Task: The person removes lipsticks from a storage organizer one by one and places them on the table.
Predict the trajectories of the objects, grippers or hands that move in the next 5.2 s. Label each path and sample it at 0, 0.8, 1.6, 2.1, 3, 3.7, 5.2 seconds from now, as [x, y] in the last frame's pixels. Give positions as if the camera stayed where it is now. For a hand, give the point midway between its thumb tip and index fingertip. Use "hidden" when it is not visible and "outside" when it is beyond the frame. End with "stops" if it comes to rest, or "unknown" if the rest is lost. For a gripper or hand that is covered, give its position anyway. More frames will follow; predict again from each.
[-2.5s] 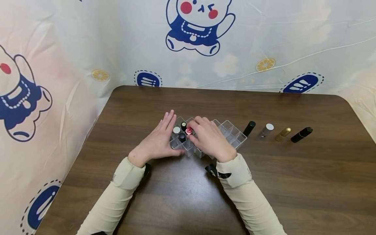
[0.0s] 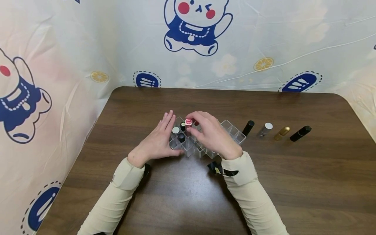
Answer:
brown lipstick with red and white end label: [189, 127] [196, 122] [204, 121] [208, 122] [220, 121] [223, 121] [241, 122]
right hand: [181, 125] [188, 120] [198, 120] [203, 120] [216, 120] [219, 120] [238, 120]

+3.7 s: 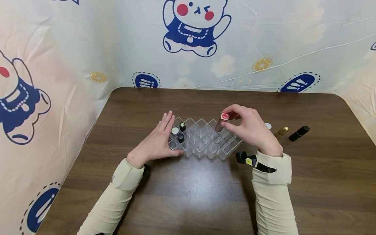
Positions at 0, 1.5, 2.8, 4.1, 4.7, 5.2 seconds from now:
brown lipstick with red and white end label: [222, 122] [239, 123] [254, 130] [251, 138] [250, 141] [248, 142]
right hand: [217, 120] [237, 121] [250, 127] [248, 137] [247, 139] [245, 141]

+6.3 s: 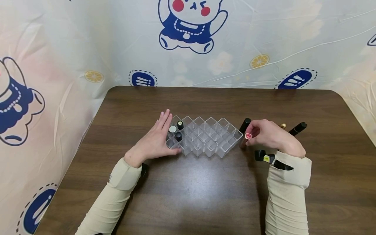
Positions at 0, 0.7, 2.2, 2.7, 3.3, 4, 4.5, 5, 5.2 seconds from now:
right hand: [242, 140] [242, 140] [222, 126] [206, 131] [191, 135] [172, 135] stops

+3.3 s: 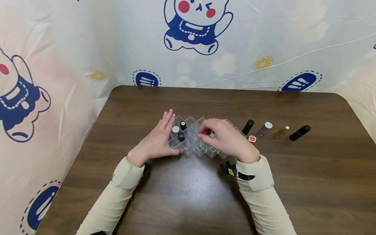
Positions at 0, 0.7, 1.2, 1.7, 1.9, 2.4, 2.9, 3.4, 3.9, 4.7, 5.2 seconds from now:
right hand: [194, 136] [175, 135] stops

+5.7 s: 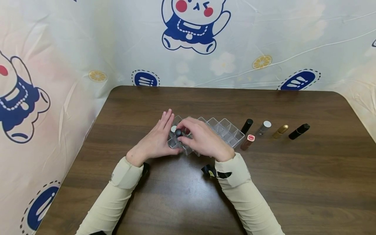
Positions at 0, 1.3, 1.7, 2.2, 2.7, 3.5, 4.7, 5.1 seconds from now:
black lipstick with glossy round cap: [179, 134] [184, 128] [185, 129] [186, 129] [189, 128] [193, 126] [210, 124] [219, 124]
right hand: [172, 134] [177, 127] [177, 127] [179, 127] [181, 127] [186, 123] [204, 123] [215, 122]

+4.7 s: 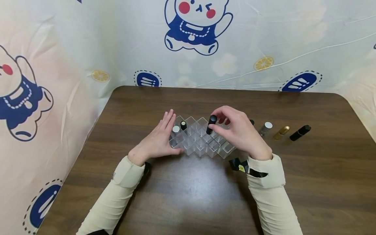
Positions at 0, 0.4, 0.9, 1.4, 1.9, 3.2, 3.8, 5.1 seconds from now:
black lipstick with glossy round cap: [211, 124] [220, 124] [230, 122] [248, 120] [257, 121] [271, 134] [270, 139] [269, 143]
right hand: [206, 123] [216, 123] [227, 120] [245, 118] [254, 119] [269, 134] [268, 139] [267, 142]

